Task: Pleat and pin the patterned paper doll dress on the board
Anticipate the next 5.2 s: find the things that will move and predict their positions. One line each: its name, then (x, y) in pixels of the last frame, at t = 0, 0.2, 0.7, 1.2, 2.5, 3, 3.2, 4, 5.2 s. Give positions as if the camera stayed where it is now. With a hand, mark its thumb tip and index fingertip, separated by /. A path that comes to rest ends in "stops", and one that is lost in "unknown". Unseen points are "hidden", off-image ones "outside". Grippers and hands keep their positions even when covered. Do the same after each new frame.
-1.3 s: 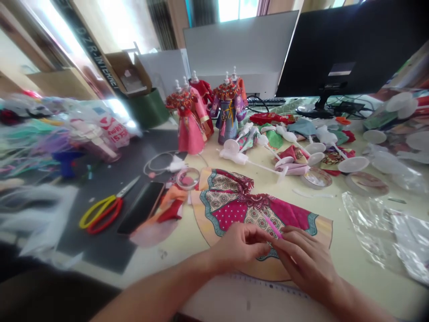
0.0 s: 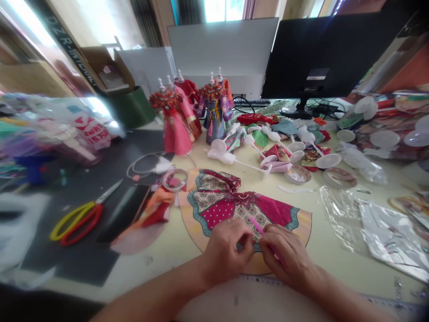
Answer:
pink craft pen: (265, 236) (267, 236) (257, 231) (257, 229) (272, 250) (273, 249) (273, 250) (273, 248) (259, 260)
left hand: (246, 232)/(248, 239) (242, 221)/(246, 223) (252, 228)/(246, 218) (250, 226)/(244, 217) (244, 218)/(237, 210) (244, 218)/(238, 210) (244, 218)/(238, 211) (236, 212)/(232, 205) (242, 230)/(248, 224)
right hand: (265, 245)/(263, 252) (267, 242)/(262, 243) (262, 242)/(251, 228) (259, 241)/(249, 229) (273, 254)/(263, 248) (275, 254)/(264, 248) (274, 253)/(264, 248) (274, 251)/(263, 247) (267, 267)/(254, 267)

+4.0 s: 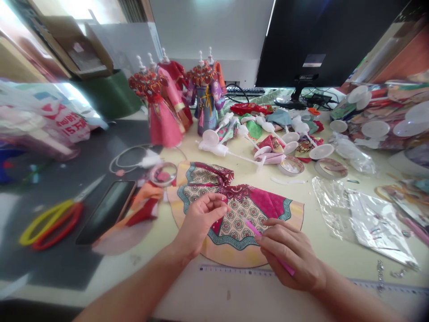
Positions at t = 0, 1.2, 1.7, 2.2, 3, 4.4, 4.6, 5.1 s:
pink craft pen: (265, 243) (251, 255) (251, 257) (250, 257) (253, 258) (253, 259) stops
left hand: (228, 206)/(224, 199) (235, 225)/(241, 218) (233, 227)/(239, 222) (232, 226)/(238, 222) (233, 226)/(239, 223) (226, 231)/(243, 228) (226, 231)/(243, 227) (222, 215)/(232, 210)
right hand: (267, 246)/(256, 242) (259, 261)/(246, 262) (260, 263)/(247, 266) (258, 263)/(247, 265) (259, 261)/(250, 265) (262, 268)/(250, 268) (262, 266)/(250, 268) (263, 262)/(252, 267)

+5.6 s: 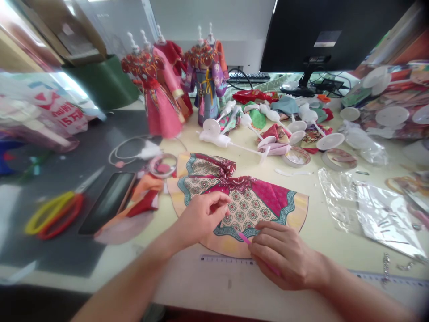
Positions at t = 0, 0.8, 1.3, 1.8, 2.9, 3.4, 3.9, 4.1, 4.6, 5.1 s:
pink craft pen: (255, 250) (257, 250) (257, 249) (257, 249) (268, 232) (261, 221) stops
left hand: (228, 207)/(232, 205) (233, 218)/(237, 216) (231, 220)/(242, 217) (233, 221)/(243, 218) (242, 220)/(245, 222) (250, 232)/(260, 225) (250, 234)/(260, 223) (251, 233)/(260, 222) stops
right hand: (260, 251)/(252, 255) (259, 250)/(253, 255) (260, 249)/(254, 256) (261, 249)/(253, 256) (270, 238)/(257, 235) (262, 229)/(253, 226) (257, 227)/(252, 226) (258, 227)/(254, 229) (259, 226)/(255, 226) (260, 227)/(253, 224)

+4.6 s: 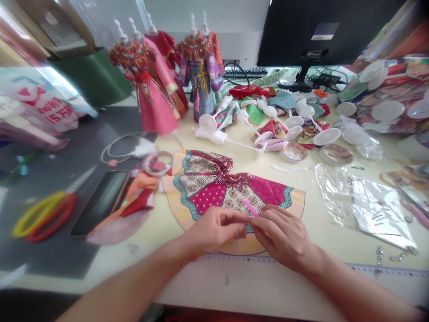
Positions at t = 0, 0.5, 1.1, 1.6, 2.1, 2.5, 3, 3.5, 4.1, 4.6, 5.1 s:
pink craft pen: (258, 217) (258, 219) (255, 220) (254, 221) (253, 223) (253, 222) (253, 223) (265, 208) (264, 221) (258, 224) (256, 224)
left hand: (248, 226)/(255, 218) (248, 227)/(256, 218) (248, 229)/(256, 224) (249, 231)/(253, 226) (248, 230)/(253, 234) (245, 230)/(247, 238) (242, 229)/(240, 238) (244, 233)/(244, 244) (245, 215)/(245, 214) (248, 220)/(245, 214) (246, 217)/(243, 210)
right hand: (256, 223)/(252, 223) (257, 224)/(250, 221) (256, 224)/(252, 228) (256, 227)/(252, 233) (256, 229)/(251, 235) (255, 228)/(252, 236) (253, 229)/(252, 236) (265, 212)/(261, 218) (257, 223)/(252, 222) (255, 227)/(245, 220) (256, 230)/(245, 223)

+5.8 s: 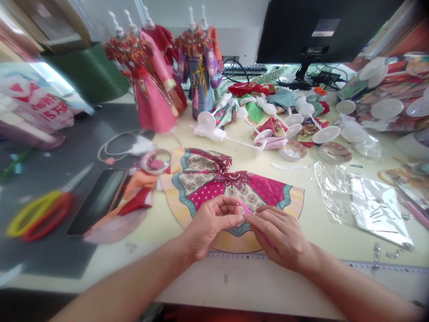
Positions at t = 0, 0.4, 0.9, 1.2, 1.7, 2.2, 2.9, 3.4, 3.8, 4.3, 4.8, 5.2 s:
pink craft pen: (255, 220) (264, 217) (274, 241) (272, 240) (270, 239) (274, 239) (267, 241) (266, 239) (270, 242) (284, 239) (282, 243) (281, 239)
left hand: (245, 217)/(241, 206) (240, 209)/(234, 197) (236, 208)/(232, 194) (237, 209)/(232, 195) (237, 209)/(233, 197) (237, 209)/(233, 197) (238, 219)/(248, 209) (239, 223)/(254, 210) (239, 226)/(258, 205) (241, 222)/(253, 204) (244, 217)/(249, 206) (245, 219)/(251, 207)
right hand: (256, 227)/(244, 219) (262, 224)/(251, 213) (275, 246)/(262, 241) (271, 245)/(259, 240) (270, 242)/(259, 239) (273, 239)/(263, 237) (268, 238)/(260, 245) (265, 238)/(259, 245) (269, 241)/(262, 248) (285, 236)/(275, 243) (281, 242)/(271, 243) (281, 238)/(271, 239)

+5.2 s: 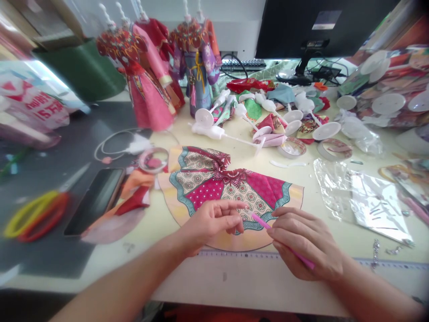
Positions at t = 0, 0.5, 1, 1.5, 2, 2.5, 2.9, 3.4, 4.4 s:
pink craft pen: (279, 238) (282, 237) (284, 233) (270, 240) (271, 240) (270, 240) (270, 241) (299, 227) (273, 187)
left hand: (243, 217)/(249, 205) (243, 217)/(248, 205) (243, 218)/(248, 208) (246, 237)/(247, 240) (247, 237)/(251, 238) (247, 235)/(249, 237) (253, 239)/(257, 233) (250, 234)/(259, 228) (200, 178)/(203, 174)
right hand: (279, 237)/(268, 238) (280, 235)/(271, 236) (282, 232)/(273, 234) (272, 240)/(268, 250) (273, 239)/(269, 249) (274, 239)/(269, 250) (274, 242)/(272, 255) (298, 224)/(289, 229) (278, 200)/(264, 199)

